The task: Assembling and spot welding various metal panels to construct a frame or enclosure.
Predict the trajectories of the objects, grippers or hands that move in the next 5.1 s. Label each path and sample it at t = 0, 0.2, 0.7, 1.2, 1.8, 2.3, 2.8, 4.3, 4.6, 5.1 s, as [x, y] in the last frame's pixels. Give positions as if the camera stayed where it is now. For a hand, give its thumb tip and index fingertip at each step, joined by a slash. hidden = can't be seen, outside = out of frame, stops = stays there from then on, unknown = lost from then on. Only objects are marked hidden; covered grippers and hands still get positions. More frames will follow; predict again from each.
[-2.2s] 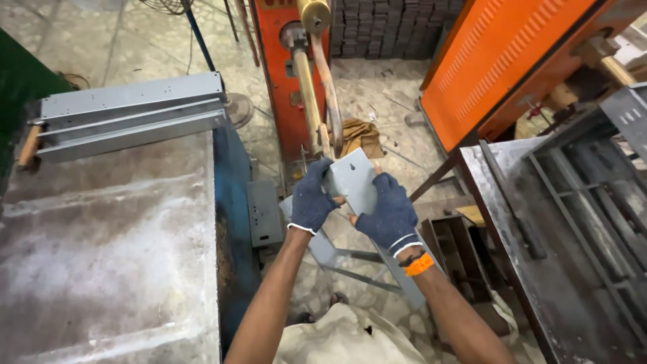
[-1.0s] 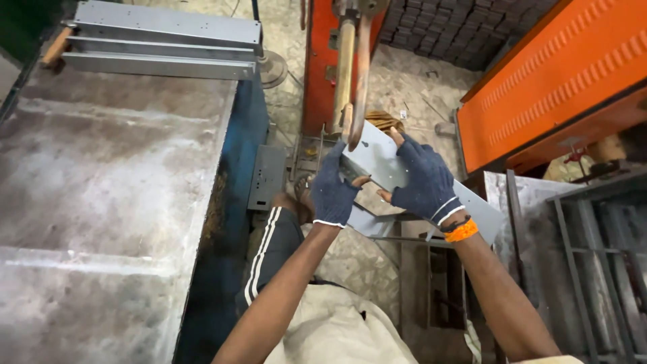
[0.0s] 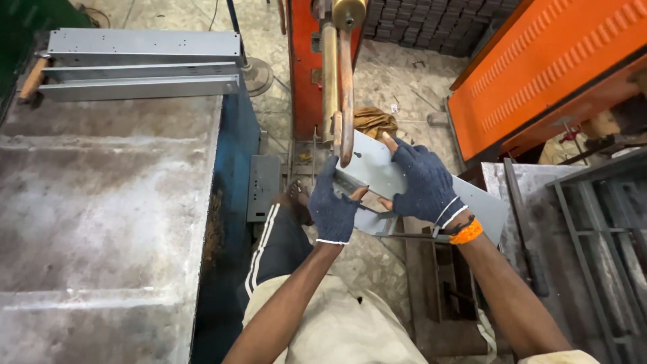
grey sheet-metal enclosure frame: [406, 194] [409, 193] [406, 200] [406, 196] [402, 205] [393, 224] [390, 251] [324, 238] [337, 239] [315, 235]
left hand: [367, 187]/[335, 160] [367, 190]/[334, 162] [364, 190]/[332, 158] [365, 190]/[335, 158] [362, 193]/[334, 158] [357, 196]/[337, 160] [327, 220]/[327, 184] [372, 238]/[382, 226] [344, 229]/[347, 217] [370, 238]/[382, 218]
right hand: [383, 200]/[386, 134] [384, 201]/[387, 136] [379, 203]/[391, 136] [378, 205]/[390, 137] [374, 207]/[390, 145] [365, 212]/[393, 159] [359, 246]/[386, 184] [357, 263]/[366, 255] [372, 268]/[394, 255] [345, 255]/[350, 252]

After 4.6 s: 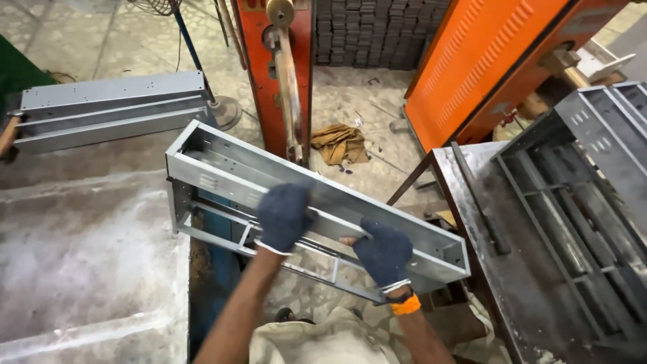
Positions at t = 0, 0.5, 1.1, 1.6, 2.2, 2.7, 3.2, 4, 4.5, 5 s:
grey sheet-metal enclosure frame: [308, 217] [291, 224] [290, 237] [288, 271] [278, 238] [274, 196] [273, 204] stops
small flat metal strip: hidden [356, 189] [239, 160] [280, 204] [270, 164] [264, 125] [257, 135] [276, 171] [336, 147] [322, 146]
left hand: [312, 206]/[311, 193] [338, 213]/[344, 192] [225, 163]/[231, 174] [279, 214]/[281, 231] [263, 171]/[270, 192] [260, 131]/[269, 149] [254, 143]/[266, 159] [263, 179]/[264, 179] [269, 147]/[264, 137] [272, 150]/[272, 144]
right hand: [345, 239]/[362, 225] [322, 240]/[328, 238] [336, 244]/[341, 241] [343, 250]/[340, 225] [302, 224]/[327, 169] [297, 187]/[317, 140] [295, 194]/[317, 145] [284, 172]/[292, 156] [348, 152]/[347, 151] [331, 158]/[327, 142]

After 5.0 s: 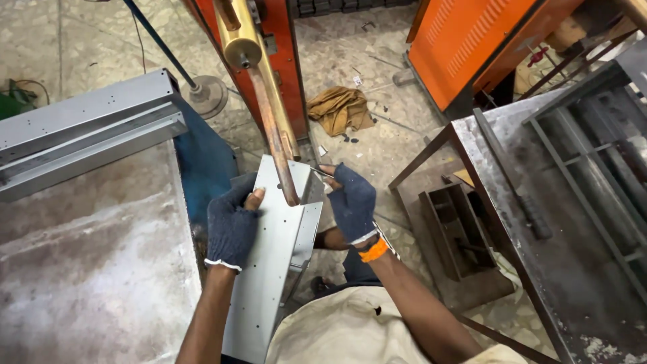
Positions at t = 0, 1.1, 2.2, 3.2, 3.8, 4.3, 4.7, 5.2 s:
grey sheet-metal enclosure frame: [271, 258] [271, 257] [272, 271] [269, 273] [269, 270] [268, 267] [268, 260] [270, 248]
small flat metal strip: [320, 173] [303, 155] hidden hidden hidden hidden hidden hidden
left hand: [260, 191]/[259, 180] [262, 189]/[257, 183] [261, 201]/[259, 196] [262, 203]/[256, 197] [261, 201]/[258, 195] [263, 204]/[260, 199] [262, 192]/[259, 188] [265, 180]/[263, 170]
right hand: [334, 184]/[325, 168] [308, 162]/[299, 159] [310, 185]/[302, 173] [291, 218]/[309, 177] [291, 210]/[307, 173] [293, 218]/[304, 180] [295, 202]/[307, 171] [295, 197]/[309, 158]

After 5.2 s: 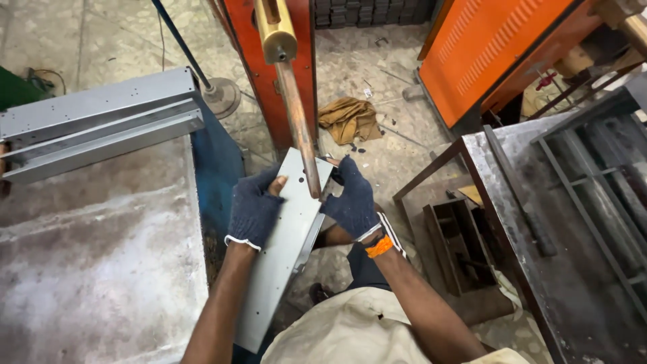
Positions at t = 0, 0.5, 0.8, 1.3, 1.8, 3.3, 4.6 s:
grey sheet-metal enclosure frame: [282, 245] [261, 239] [248, 242] [250, 243] [259, 251] [352, 335] outside
small flat metal strip: hidden hidden hidden hidden hidden [455, 246] [528, 204]
left hand: [283, 178]/[281, 169] [274, 172]/[271, 175] [278, 173]/[269, 175] [274, 175]/[267, 177] [278, 180]/[273, 184] [359, 238]/[354, 239] [537, 215]/[532, 221]
right hand: [309, 197]/[326, 161] [317, 216]/[326, 178] [320, 222]/[327, 188] [322, 223]/[327, 189] [328, 213]/[328, 193] [463, 260]/[466, 262] outside

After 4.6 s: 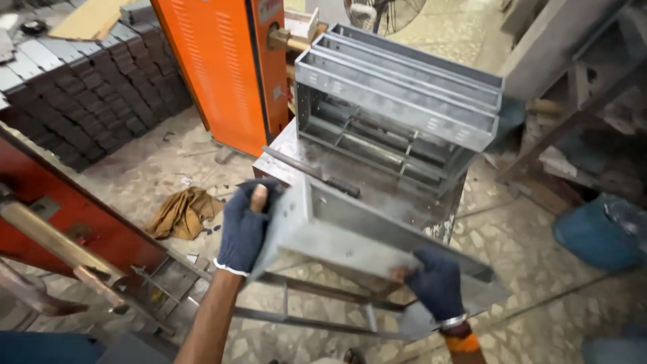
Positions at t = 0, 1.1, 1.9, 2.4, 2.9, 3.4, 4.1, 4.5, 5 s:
grey sheet-metal enclosure frame: [359, 263] [385, 144] [389, 134] [338, 144] stops
grey sheet-metal enclosure frame: outside outside outside outside outside outside outside outside [199, 341]
small flat metal strip: [261, 186] [327, 174] [331, 170] [295, 182] [231, 261] [180, 340] outside [215, 349] hidden
left hand: [266, 189]/[279, 193] [334, 170]/[337, 185] [335, 165]/[339, 183] [293, 184]/[294, 183] [234, 258]/[243, 268] outside outside outside [279, 245]/[276, 245]
right hand: [399, 272]/[416, 254] [354, 120]/[362, 109] [358, 114]/[361, 98] [293, 173]/[302, 177] [228, 260]/[231, 260] [183, 347]/[184, 339] outside [212, 355]/[216, 350] [287, 241]/[278, 253]

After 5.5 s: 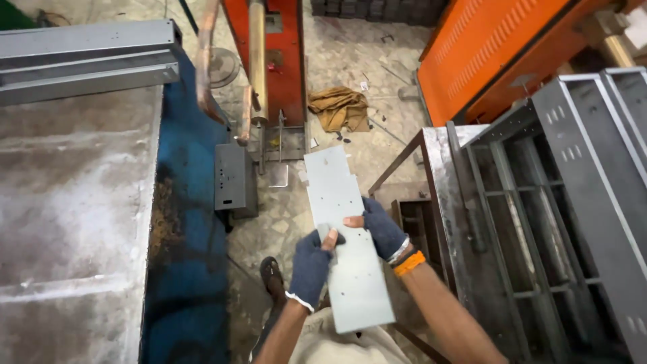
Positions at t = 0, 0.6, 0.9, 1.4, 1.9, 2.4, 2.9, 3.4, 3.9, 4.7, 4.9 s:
grey sheet-metal enclosure frame: [346, 238] [280, 202] [251, 175] [216, 169] [204, 152] [198, 146] [207, 144] [201, 143] [203, 148] [198, 152] [201, 154]
small flat metal strip: hidden [263, 208] [264, 191] [243, 170] [220, 121] [229, 125] [234, 123] [231, 122] [234, 119] stops
left hand: [334, 232]/[339, 244] [270, 212]/[284, 232] [272, 200]/[284, 220] [241, 180]/[251, 201] [220, 125]/[221, 119] [243, 129]/[243, 106] [249, 128]/[250, 107] [254, 131]/[250, 107] [257, 135]/[251, 110] [256, 130]/[246, 103] [256, 130]/[251, 105]
right hand: [347, 219]/[339, 204] [297, 183]/[288, 171] [284, 157]/[287, 136] [259, 192]/[293, 133] [256, 186]/[286, 128] [262, 180]/[281, 123] [259, 177]/[286, 124] [261, 180]/[285, 126] stops

